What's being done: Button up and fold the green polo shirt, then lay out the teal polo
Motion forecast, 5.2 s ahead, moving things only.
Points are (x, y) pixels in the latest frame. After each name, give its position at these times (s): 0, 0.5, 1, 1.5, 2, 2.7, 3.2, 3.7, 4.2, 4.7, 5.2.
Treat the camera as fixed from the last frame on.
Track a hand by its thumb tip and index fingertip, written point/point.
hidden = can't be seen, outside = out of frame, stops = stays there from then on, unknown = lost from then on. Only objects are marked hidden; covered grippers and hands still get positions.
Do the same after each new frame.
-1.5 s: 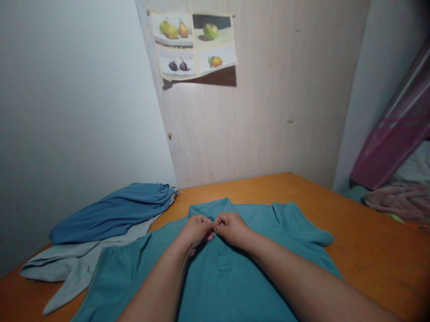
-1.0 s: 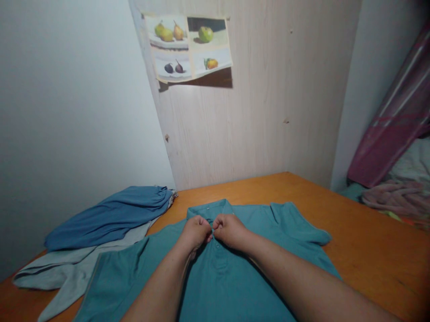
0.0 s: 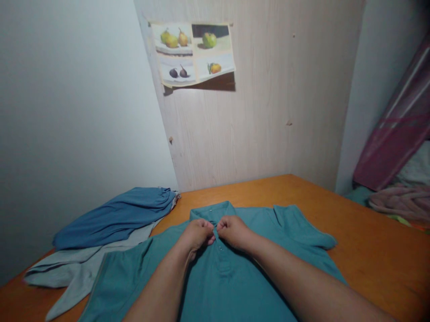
left hand: (214, 234)/(213, 233) (216, 238)/(213, 234) (211, 236)/(213, 237) (213, 232)/(214, 233) (212, 232)/(213, 231) (212, 233)/(214, 234) (215, 234)/(216, 232) (217, 231)/(215, 232) (214, 232)/(208, 223) (218, 228)/(208, 221) (216, 231)/(219, 221)

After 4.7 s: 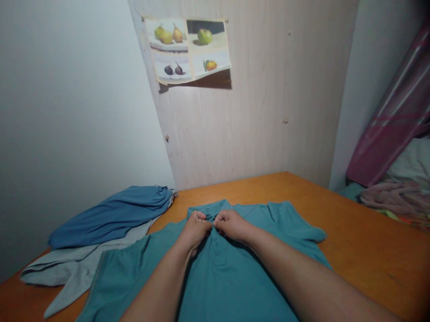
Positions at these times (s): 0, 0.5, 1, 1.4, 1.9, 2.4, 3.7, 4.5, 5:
left hand: (214, 225)/(205, 218) (212, 228)/(215, 218) (202, 223)/(207, 222) (207, 223)/(211, 219) (204, 224)/(210, 222) (203, 223)/(208, 223) (210, 214)/(211, 216) (211, 217)/(206, 212) (212, 217)/(206, 218)
right hand: (216, 226)/(217, 229) (220, 227)/(222, 230) (222, 220)/(219, 222) (223, 220)/(216, 217) (216, 220)/(213, 219) (217, 221)/(212, 219) (216, 214)/(216, 214) (216, 219)/(213, 220) (214, 219)/(213, 219)

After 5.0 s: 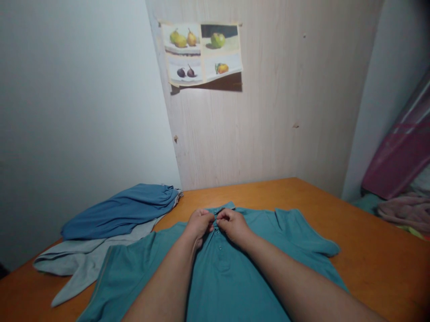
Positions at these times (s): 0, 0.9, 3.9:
right hand: (218, 222)/(218, 222) (220, 224)/(220, 217) (238, 212)/(239, 199)

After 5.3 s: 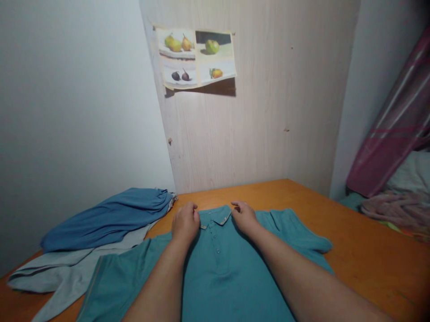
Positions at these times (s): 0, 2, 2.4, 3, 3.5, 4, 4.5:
left hand: (196, 212)/(196, 211) (205, 222)/(204, 227) (207, 222)/(205, 224) (205, 217)/(204, 221) (210, 229)/(212, 226) (215, 237)/(212, 224) (209, 231)/(202, 222)
right hand: (234, 210)/(231, 205) (220, 271)/(227, 256) stops

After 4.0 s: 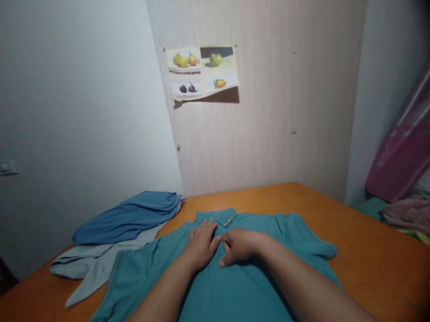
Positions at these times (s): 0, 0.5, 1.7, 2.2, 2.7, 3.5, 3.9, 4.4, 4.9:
teal-green polo shirt: (220, 273) (215, 274) (217, 273) (219, 272) (218, 275) (216, 278) (217, 273) (216, 283) (216, 283)
left hand: (220, 238)/(217, 226) (214, 232)/(208, 224) (208, 234)/(200, 224) unknown
right hand: (224, 268)/(230, 257) (225, 270)/(231, 257) (244, 204)/(245, 212) (249, 199)/(249, 206) (244, 209)/(241, 209) (240, 217)/(240, 217) (238, 218)/(240, 213) unknown

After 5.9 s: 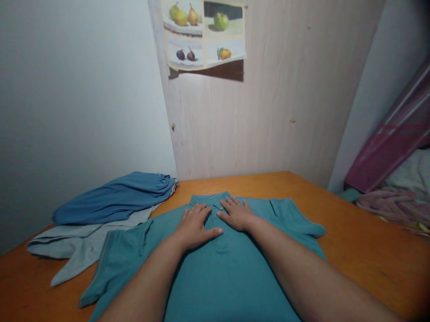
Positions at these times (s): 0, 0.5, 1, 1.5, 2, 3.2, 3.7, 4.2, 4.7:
left hand: (220, 228)/(211, 210) (221, 231)/(209, 210) (220, 229)/(212, 215) (219, 229)/(206, 216) (222, 233)/(208, 210) (198, 213)/(183, 208) (199, 215)/(186, 207) (199, 214)/(187, 204) (195, 213)/(183, 204)

